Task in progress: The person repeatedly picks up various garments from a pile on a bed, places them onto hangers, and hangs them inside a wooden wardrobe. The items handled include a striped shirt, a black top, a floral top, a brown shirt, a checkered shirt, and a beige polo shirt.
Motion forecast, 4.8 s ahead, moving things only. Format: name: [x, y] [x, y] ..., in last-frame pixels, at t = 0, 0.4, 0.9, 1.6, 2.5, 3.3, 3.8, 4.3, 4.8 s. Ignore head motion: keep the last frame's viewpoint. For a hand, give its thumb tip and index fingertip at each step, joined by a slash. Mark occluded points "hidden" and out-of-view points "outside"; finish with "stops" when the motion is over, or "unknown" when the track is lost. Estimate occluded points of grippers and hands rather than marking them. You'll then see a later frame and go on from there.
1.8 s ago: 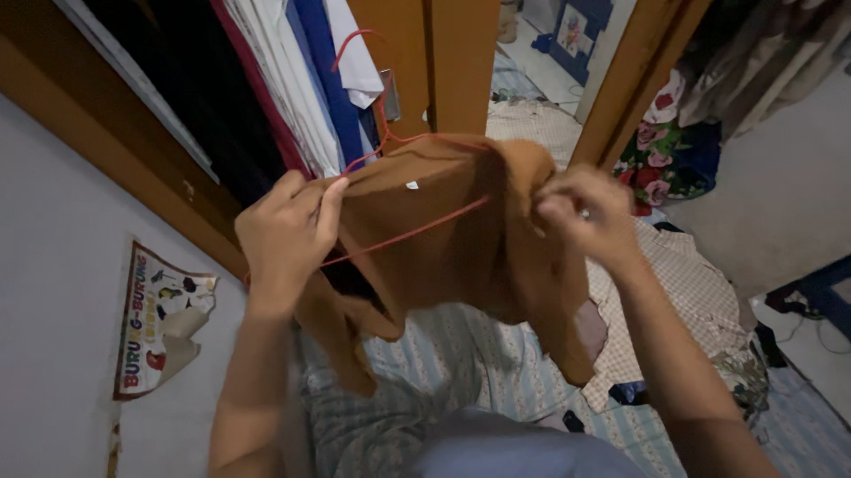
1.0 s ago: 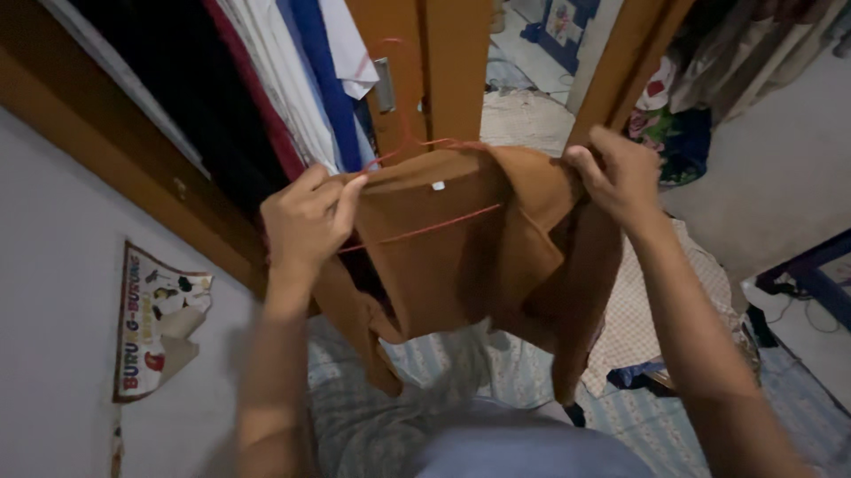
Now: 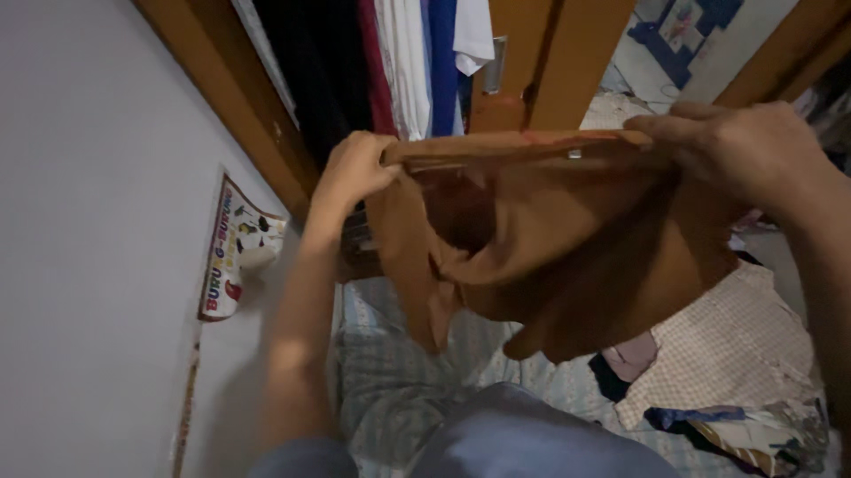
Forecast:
brown collared shirt: [552, 239] [545, 199] [522, 193] [444, 168] [458, 153] [472, 151] [501, 155] [475, 153] [483, 131]
red hanger: [545, 137] [548, 77] [565, 63] [426, 71] [450, 47] [487, 26] [511, 28] [467, 19] outside
left hand: [399, 169]/[402, 150] [454, 196]/[436, 162] [394, 124]/[389, 121] [350, 102]/[352, 111] [365, 68]/[365, 92] [397, 50]/[400, 68] outside outside outside
right hand: [669, 148]/[638, 122] [644, 124]/[644, 101] [622, 118]/[634, 111] [520, 131]/[523, 121] [536, 64]/[538, 89] [571, 94]/[587, 83] [619, 77]/[634, 81] [590, 73]/[607, 61] [611, 41]/[623, 35]

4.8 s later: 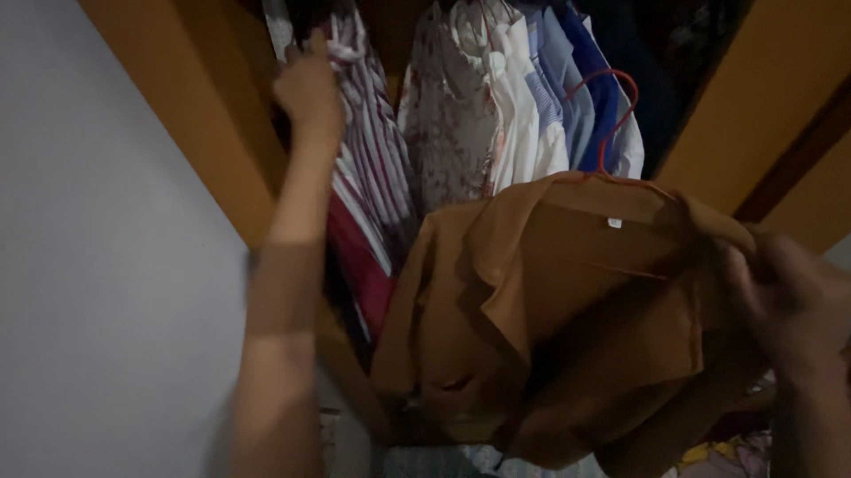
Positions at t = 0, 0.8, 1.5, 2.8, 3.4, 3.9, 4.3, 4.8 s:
brown collared shirt: [572, 319] [586, 331] [586, 304] [562, 326] [556, 283] [566, 325] [554, 313] [531, 287]
red hanger: [601, 167] [610, 201] [620, 126] [547, 190] [563, 109] [558, 164] [539, 163] [541, 169]
maroon and white striped shirt: [372, 146] [366, 129] [362, 139] [365, 128] [333, 197] [315, 71] [328, 62] [321, 52]
white floral top: [449, 119] [449, 119] [449, 119] [428, 132] [360, 171] [352, 167] [372, 175] [361, 152]
left hand: [316, 65]/[313, 35] [393, 85]/[368, 45] [328, 92]/[326, 71] [483, 84]/[457, 37] [300, 80]/[306, 67] [408, 260]/[407, 250] [323, 109]/[286, 62] [331, 79]/[292, 47]
right hand: [731, 254]/[747, 249] [734, 283]/[748, 269] [748, 245]/[761, 235] [678, 270]/[686, 255] [692, 202]/[703, 189] [693, 224]/[707, 211] [660, 241]/[677, 231] [653, 249]/[663, 235]

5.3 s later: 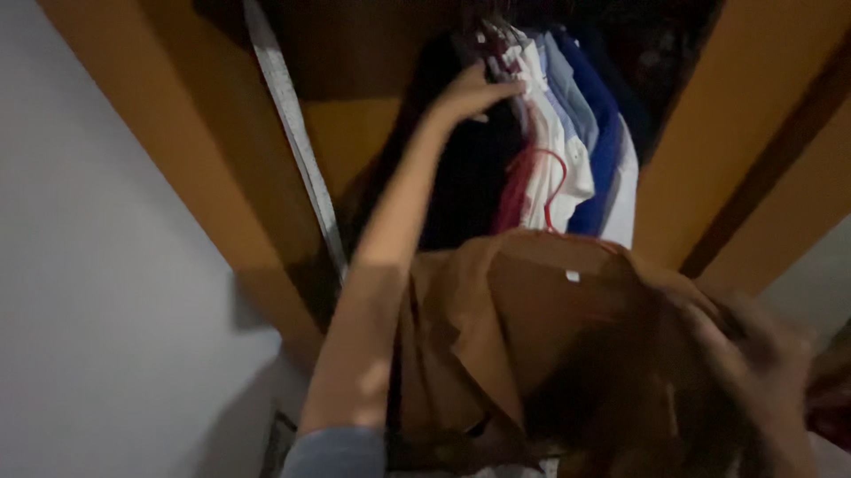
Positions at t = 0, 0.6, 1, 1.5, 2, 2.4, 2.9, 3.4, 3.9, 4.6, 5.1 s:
brown collared shirt: [552, 352] [412, 255] [373, 197] [395, 210] outside stops
red hanger: [549, 226] [419, 58] hidden hidden hidden hidden hidden hidden hidden hidden hidden
maroon and white striped shirt: [503, 60] [513, 84] [513, 84] hidden hidden hidden hidden hidden hidden hidden hidden
bunch of hanging shirts: [545, 153] [679, 471] stops
left hand: [509, 83]/[501, 70] [381, 205]/[373, 187] [408, 198]/[414, 190] [435, 367]/[435, 367] outside outside outside outside outside outside outside
right hand: [692, 310]/[704, 292] [476, 135]/[487, 134] [419, 120]/[428, 118] [436, 378]/[444, 348] outside outside outside outside outside outside outside

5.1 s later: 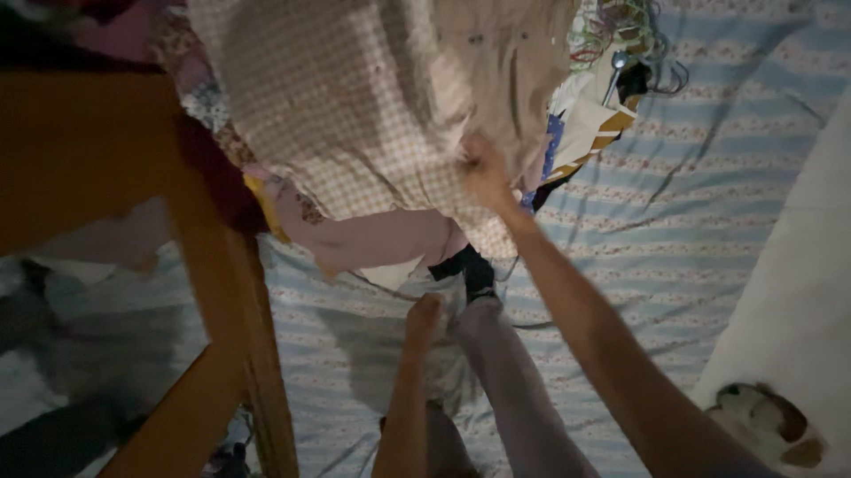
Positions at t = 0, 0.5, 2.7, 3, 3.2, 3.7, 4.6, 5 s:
checkered shirt on a wire hanger: [352, 119] [350, 230] outside outside outside hidden outside hidden
left hand: [441, 293]/[441, 292] [415, 410]/[414, 404] unknown
right hand: [461, 163]/[462, 135] [420, 330]/[404, 318] unknown

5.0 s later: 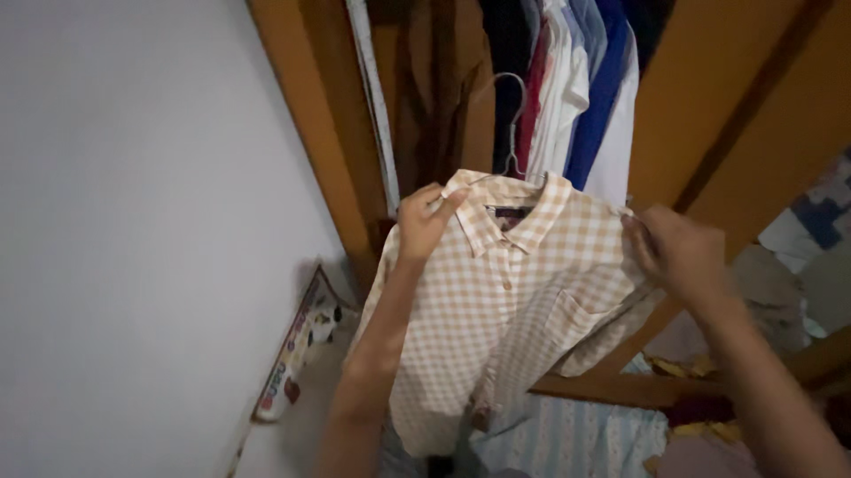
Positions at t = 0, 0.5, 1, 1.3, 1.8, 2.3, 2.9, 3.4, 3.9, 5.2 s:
checkered shirt on a wire hanger: [499, 299] [472, 169] [432, 70] [401, 52] [390, 58] [428, 79] [629, 198] stops
left hand: [465, 194]/[454, 205] [421, 200]/[420, 192] [424, 156]/[418, 156] [426, 157]/[412, 156] [466, 222]/[463, 214] [490, 276]/[492, 273] [562, 427]/[564, 434] outside outside outside
right hand: [627, 226]/[644, 231] [637, 123]/[638, 96] outside outside [480, 67]/[488, 34] [468, 250]/[477, 247] outside outside outside outside

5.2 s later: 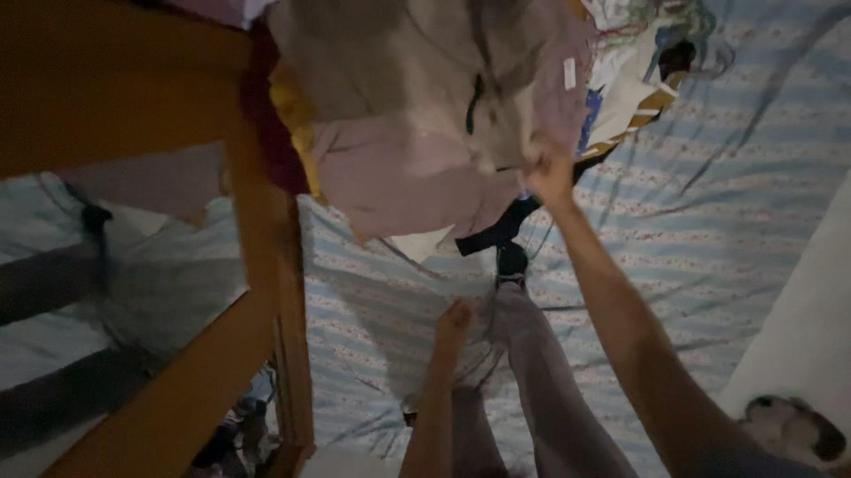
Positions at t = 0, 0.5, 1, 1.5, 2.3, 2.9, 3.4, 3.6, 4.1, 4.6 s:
beige polo shirt on a wire hanger: [419, 73] [382, 314] outside outside outside outside outside outside outside outside
left hand: [473, 306]/[470, 298] [309, 446]/[274, 417] unknown
right hand: [528, 160]/[530, 150] [432, 409]/[449, 410] outside unknown

